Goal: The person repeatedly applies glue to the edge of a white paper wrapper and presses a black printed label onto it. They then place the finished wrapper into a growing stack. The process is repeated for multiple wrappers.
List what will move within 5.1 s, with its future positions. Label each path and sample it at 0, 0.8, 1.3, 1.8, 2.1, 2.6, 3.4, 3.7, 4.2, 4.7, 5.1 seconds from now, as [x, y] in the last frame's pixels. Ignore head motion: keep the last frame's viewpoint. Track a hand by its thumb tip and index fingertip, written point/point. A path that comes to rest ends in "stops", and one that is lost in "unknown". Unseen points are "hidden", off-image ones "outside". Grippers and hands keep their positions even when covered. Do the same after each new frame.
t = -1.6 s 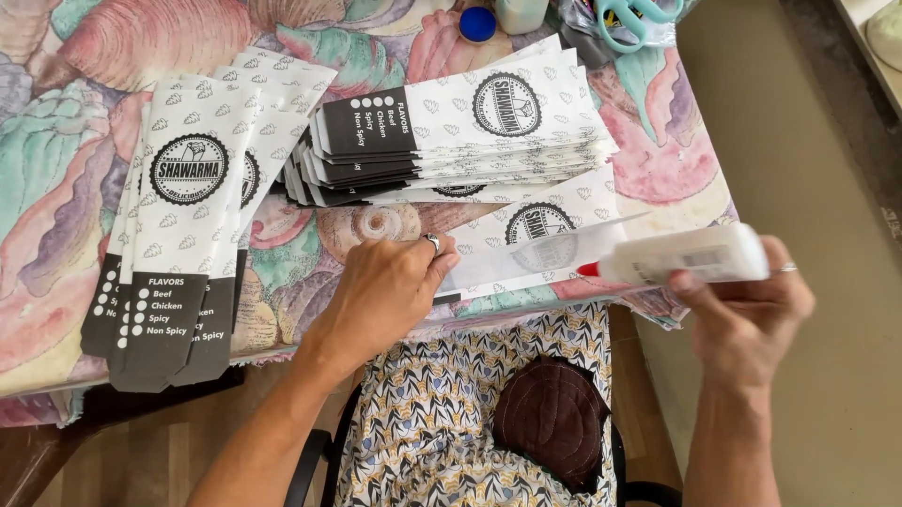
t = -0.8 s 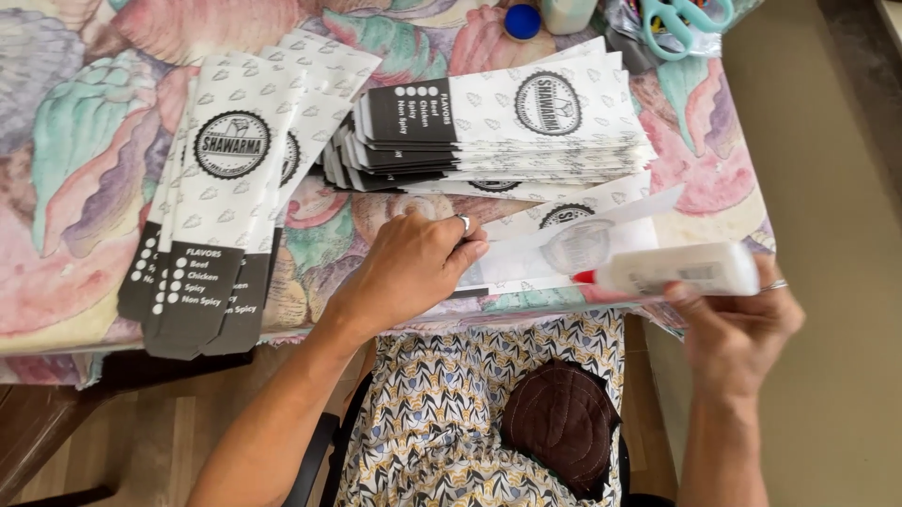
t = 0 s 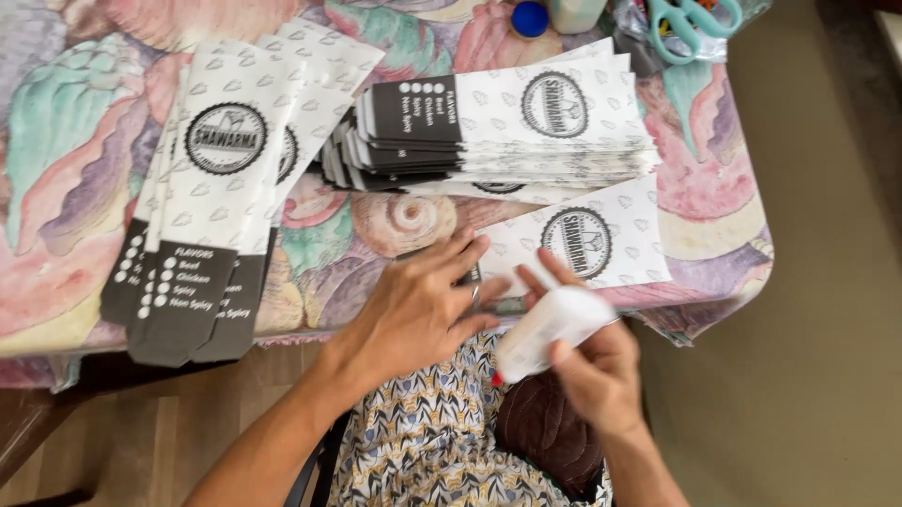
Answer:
white glue bottle with red tip: [552, 332] [715, 229] [722, 226] [722, 226] [719, 219] [822, 227] [782, 277] [692, 276] [510, 278] [555, 327] [673, 312]
black and white shawarma wrapper: [547, 245] [519, 258] [123, 160] [212, 184] stops
black and white shawarma wrapper: [505, 107] [505, 107] [504, 109] [539, 245] [547, 244] [543, 242] [565, 241] [568, 242] [563, 240] [554, 238] [553, 234]
left hand: [504, 325]/[508, 282] [443, 303]/[466, 305] [99, 206]/[72, 205] [262, 222]/[262, 219] [481, 291]/[493, 296] [503, 284]/[503, 272] [500, 247]/[482, 252] [507, 237]/[493, 237] [504, 223]/[497, 232] [505, 300]/[502, 283] [502, 302]/[514, 277]
right hand: [553, 345]/[546, 285] [707, 225]/[724, 201] [560, 152]/[545, 129] [603, 288]/[582, 273] [736, 227]/[739, 219] [803, 251]/[806, 241] [771, 286]/[808, 281] [681, 292]/[718, 262] [508, 295]/[523, 271] [552, 343]/[547, 294] [676, 322]/[685, 270]

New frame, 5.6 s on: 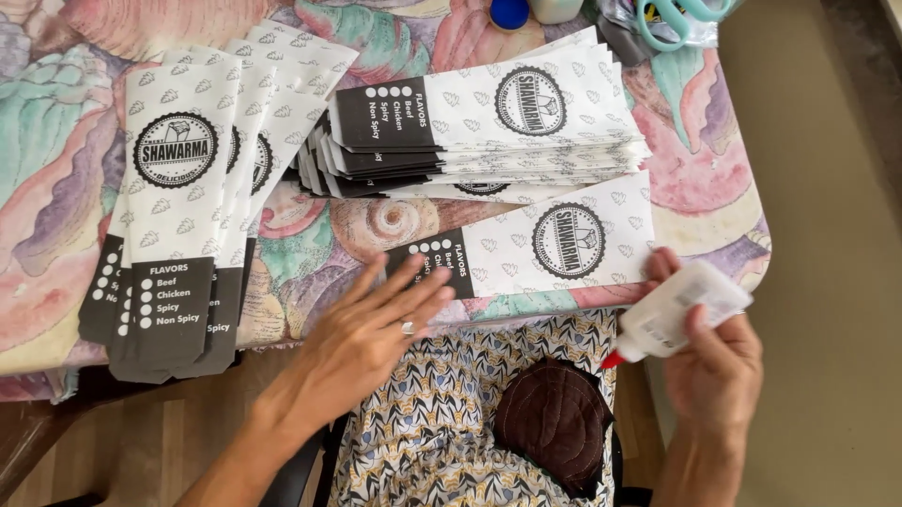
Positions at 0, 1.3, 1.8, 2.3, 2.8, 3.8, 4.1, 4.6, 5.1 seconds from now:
white glue bottle with red tip: [679, 311] [723, 214] [723, 214] [741, 215] [780, 239] [735, 230] stops
black and white shawarma wrapper: [524, 248] [191, 210] stops
black and white shawarma wrapper: [479, 107] [518, 219] [533, 264] [525, 257] stops
left hand: [414, 324]/[446, 291] [212, 207]/[177, 194] [491, 320]/[504, 315] [472, 307]/[480, 320] [499, 306]/[484, 303] [491, 317]/[498, 303] [495, 322]/[502, 311] [470, 319]/[500, 296] [511, 322]/[465, 315]
right hand: [687, 313]/[678, 267] [593, 264]/[578, 251] [640, 298]/[630, 286] [735, 235]/[760, 216] [782, 246]/[817, 219] [626, 302]/[622, 297] [576, 334]/[571, 293] [529, 302]/[521, 256] [556, 293]/[554, 216]

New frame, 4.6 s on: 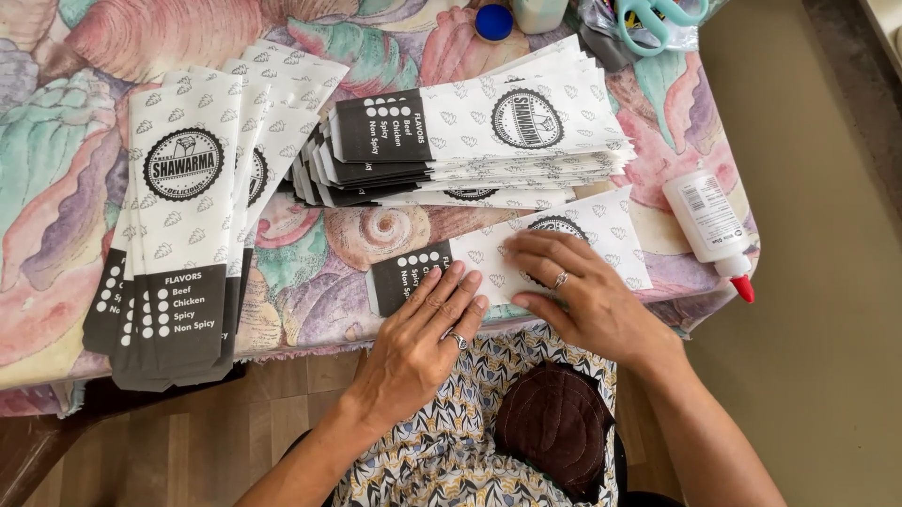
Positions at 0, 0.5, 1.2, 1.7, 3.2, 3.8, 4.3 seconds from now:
white glue bottle with red tip: [708, 224] [708, 224] [708, 224] [708, 224] [708, 224] [708, 224] [824, 227]
left hand: [458, 322]/[485, 298] [496, 323]/[452, 317] [398, 327]/[399, 292] [400, 328]/[396, 324] [420, 305]/[379, 258] [425, 306]/[437, 269] [466, 295]/[472, 288]
right hand: [513, 303]/[504, 258] [540, 294]/[535, 218] [545, 303]/[571, 205] [545, 305]/[567, 205] [577, 263]/[643, 169] [746, 250]/[753, 230] [802, 239]/[829, 226]

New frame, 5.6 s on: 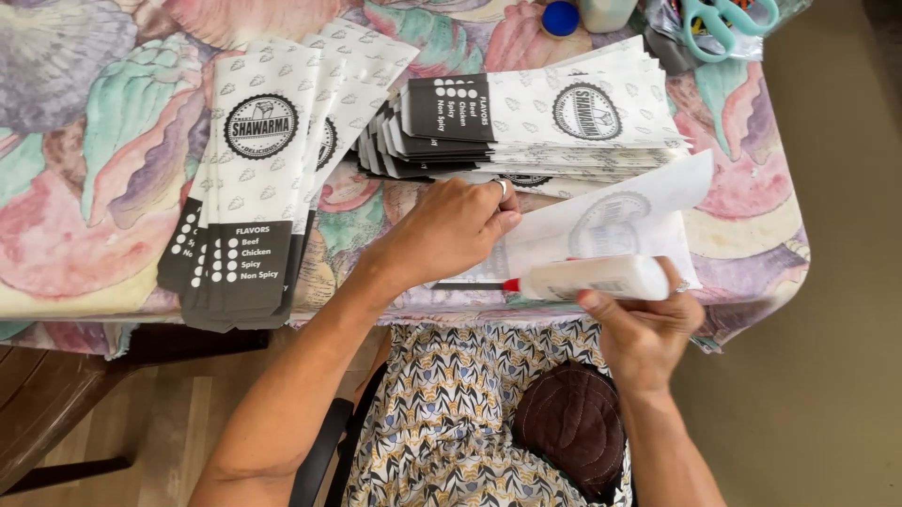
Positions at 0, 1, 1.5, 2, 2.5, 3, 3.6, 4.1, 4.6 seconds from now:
white glue bottle with red tip: [592, 279] [726, 322] [764, 299] [772, 198] stops
black and white shawarma wrapper: [575, 237] [556, 247] [551, 241] [390, 190] [278, 146] stops
black and white shawarma wrapper: [536, 110] [536, 110] [536, 110] [536, 110] [548, 184] [560, 256] [570, 250] [574, 225] [559, 202]
left hand: [517, 214]/[505, 225] [488, 300]/[518, 285] [497, 305]/[507, 289] [295, 248]/[288, 242] [249, 205]/[220, 192] [482, 288]/[507, 277] [486, 291]/[504, 278] [496, 278]/[504, 267] [490, 249]/[481, 247]
right hand: [575, 297]/[610, 273] [744, 325]/[750, 284] [787, 291]/[769, 257] [736, 170]/[765, 133] [616, 214]/[584, 204] [640, 310]/[635, 287] [662, 296]/[653, 276] [651, 286]/[653, 274] unknown

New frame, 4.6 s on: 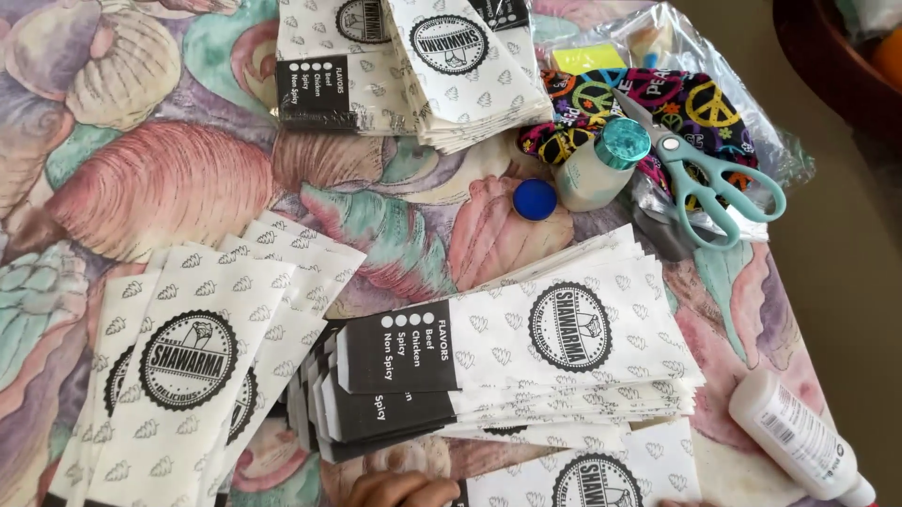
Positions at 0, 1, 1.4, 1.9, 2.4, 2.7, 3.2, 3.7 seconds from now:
white glue bottle with red tip: [798, 438] [794, 423] [788, 443] outside outside outside outside outside
black and white shawarma wrapper: [550, 487] outside outside outside outside outside outside outside
left hand: outside/[461, 487] outside outside [477, 506]/[478, 492] [479, 491]/[475, 476] [481, 482]/[473, 477] [480, 481]/[473, 483] outside

